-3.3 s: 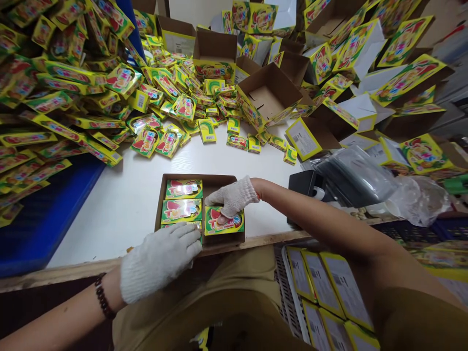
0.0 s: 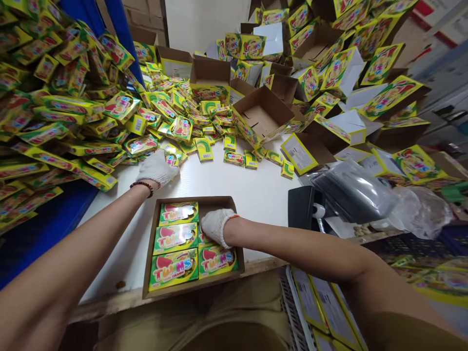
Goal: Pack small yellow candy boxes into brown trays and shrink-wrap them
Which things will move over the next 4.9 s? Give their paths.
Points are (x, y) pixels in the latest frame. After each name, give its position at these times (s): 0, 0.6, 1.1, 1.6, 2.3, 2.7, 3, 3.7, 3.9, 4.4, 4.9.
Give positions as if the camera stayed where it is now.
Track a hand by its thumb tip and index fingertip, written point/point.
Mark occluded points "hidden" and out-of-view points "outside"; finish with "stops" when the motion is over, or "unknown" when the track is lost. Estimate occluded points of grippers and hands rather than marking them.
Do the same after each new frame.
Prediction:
yellow candy box: (172, 156) (211, 196) (211, 213) (212, 215) (220, 216) (225, 217) (228, 218) (208, 213) (205, 213) (205, 212) (212, 212)
left hand: (185, 162)/(167, 160) (200, 200)/(210, 180) (202, 230)/(199, 226) (199, 221)/(201, 219) (224, 215)/(230, 210) (222, 219)/(230, 214) (217, 221)/(224, 217) (178, 210)/(178, 196) stops

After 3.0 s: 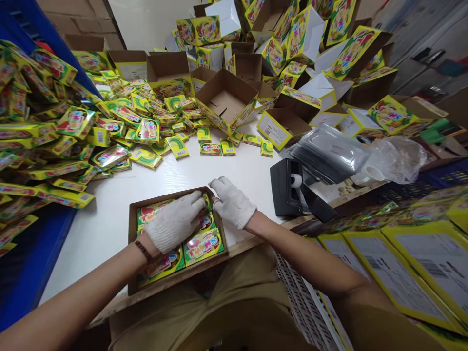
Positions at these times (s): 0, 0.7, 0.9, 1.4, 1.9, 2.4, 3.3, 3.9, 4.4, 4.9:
yellow candy box: (205, 207) (185, 207) (184, 208) (185, 207) (192, 206) (192, 206) (192, 206) hidden hidden hidden
yellow candy box: (211, 149) (211, 149) (211, 149) (211, 149) (211, 149) (211, 149) (195, 167) (194, 224) (191, 223) hidden
yellow candy box: (110, 157) (110, 157) (110, 157) (110, 157) (110, 157) (110, 157) (124, 171) (147, 189) (165, 193) (191, 209)
left hand: (195, 213)/(203, 207) (152, 210)/(152, 198) (153, 211)/(151, 199) (154, 211)/(152, 200) (154, 212)/(152, 201) (143, 177)/(143, 186) (110, 174)/(101, 160) (128, 197)/(118, 188) (148, 204)/(145, 190) (202, 239)/(196, 239)
right hand: (214, 198)/(206, 192) (200, 213)/(193, 204) (202, 216)/(196, 204) (198, 219)/(191, 206) (206, 233)/(189, 213) (192, 171)/(187, 172) (199, 169)/(194, 162) (199, 228)/(190, 220) (185, 192)/(177, 187) (198, 206)/(192, 200)

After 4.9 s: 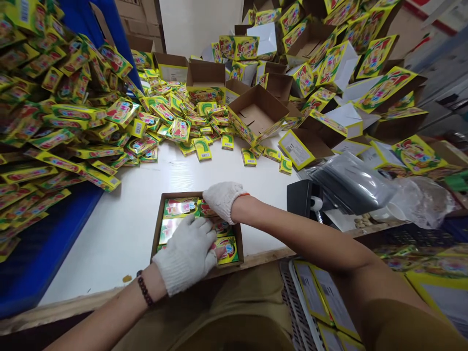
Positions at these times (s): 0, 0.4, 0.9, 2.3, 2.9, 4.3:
yellow candy box: (208, 212) (207, 211) (209, 222) hidden hidden hidden
yellow candy box: hidden hidden hidden (180, 193) (190, 200) (210, 194)
left hand: (221, 244)/(212, 243) (222, 251)/(211, 247) (202, 207)/(195, 219) (182, 199)/(169, 178) (188, 208)/(182, 184) (201, 198)/(208, 192)
right hand: (218, 210)/(213, 202) (210, 205)/(209, 203) (209, 218)/(207, 213) (224, 217)/(216, 211) (219, 226)/(215, 220) (223, 190)/(218, 176)

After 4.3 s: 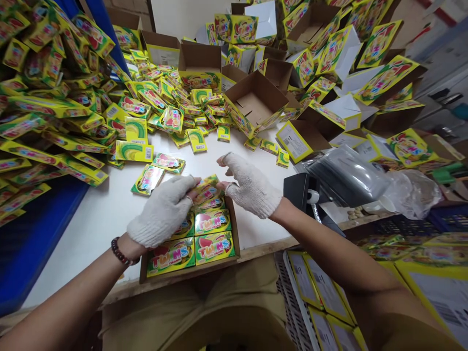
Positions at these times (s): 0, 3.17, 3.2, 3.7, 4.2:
yellow candy box: (205, 189) (209, 205) (209, 205) hidden hidden
yellow candy box: hidden (68, 179) (68, 179) (132, 184) (166, 197)
right hand: (219, 184)/(213, 170) (180, 259)/(174, 248) (179, 260)/(174, 248) (146, 197)/(147, 188) (168, 204)/(178, 196)

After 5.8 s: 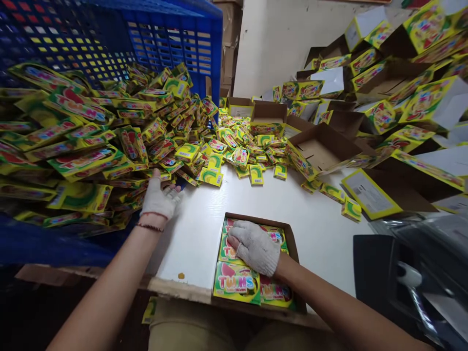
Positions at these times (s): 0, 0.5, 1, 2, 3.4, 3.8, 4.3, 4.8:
yellow candy box: hidden (221, 217) (232, 214) (236, 220) (265, 215) (239, 222) (238, 223) (244, 223)
left hand: (159, 174)/(168, 181) (204, 210)/(203, 216) (193, 191)/(191, 191) (219, 207)/(222, 205) (245, 228)/(243, 230) (228, 218)/(225, 202) (227, 221)/(225, 203) unknown
right hand: (227, 236)/(233, 246) (233, 220)/(222, 212) (240, 215)/(229, 209) (244, 215)/(245, 215) (272, 210)/(274, 216) (241, 212)/(237, 215) (238, 225)/(232, 209) (247, 239)/(256, 219)

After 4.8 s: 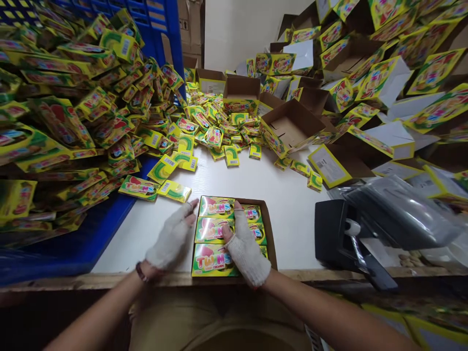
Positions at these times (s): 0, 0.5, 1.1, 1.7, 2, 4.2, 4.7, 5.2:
yellow candy box: (174, 191) (182, 186) (260, 257) (252, 256) stops
yellow candy box: (139, 187) (139, 187) (160, 195) (184, 195) (220, 208) (248, 231) stops
yellow candy box: (162, 169) (162, 169) (162, 169) (162, 169) (162, 169) hidden (256, 204) (245, 208)
right hand: (221, 222)/(230, 201) (235, 203)/(233, 184) (266, 252)/(263, 251) (258, 260)/(253, 246) (263, 255)/(258, 254) (247, 229)/(244, 230) (264, 193)/(260, 193) (246, 196)/(244, 200)

